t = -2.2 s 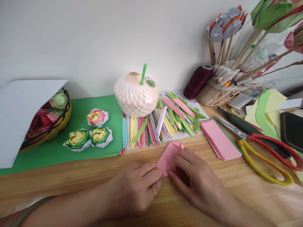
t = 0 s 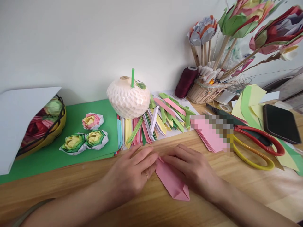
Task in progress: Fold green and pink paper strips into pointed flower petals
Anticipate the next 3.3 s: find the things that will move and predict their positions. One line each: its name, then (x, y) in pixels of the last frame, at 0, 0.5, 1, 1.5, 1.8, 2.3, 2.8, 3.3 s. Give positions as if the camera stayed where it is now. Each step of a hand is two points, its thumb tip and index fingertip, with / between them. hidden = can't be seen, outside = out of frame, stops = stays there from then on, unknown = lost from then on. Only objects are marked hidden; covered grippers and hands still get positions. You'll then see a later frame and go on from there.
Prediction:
pink folded paper petal: (171, 180) (171, 181) (171, 180) (166, 161) (162, 157) (162, 160) (161, 160) (161, 157)
left hand: (155, 167)/(160, 161) (153, 171)/(160, 164) (153, 173)/(160, 164) (149, 170)/(153, 163) (150, 169)/(151, 167) (153, 168)/(153, 170) (149, 161)/(153, 168) (150, 161)/(153, 167)
right hand: (169, 161)/(161, 161) (169, 165)/(163, 166) (170, 166)/(165, 165) (190, 157)/(181, 158) (180, 162)/(174, 161) (177, 162)/(172, 161) (176, 165)/(175, 168) (175, 161)/(175, 166)

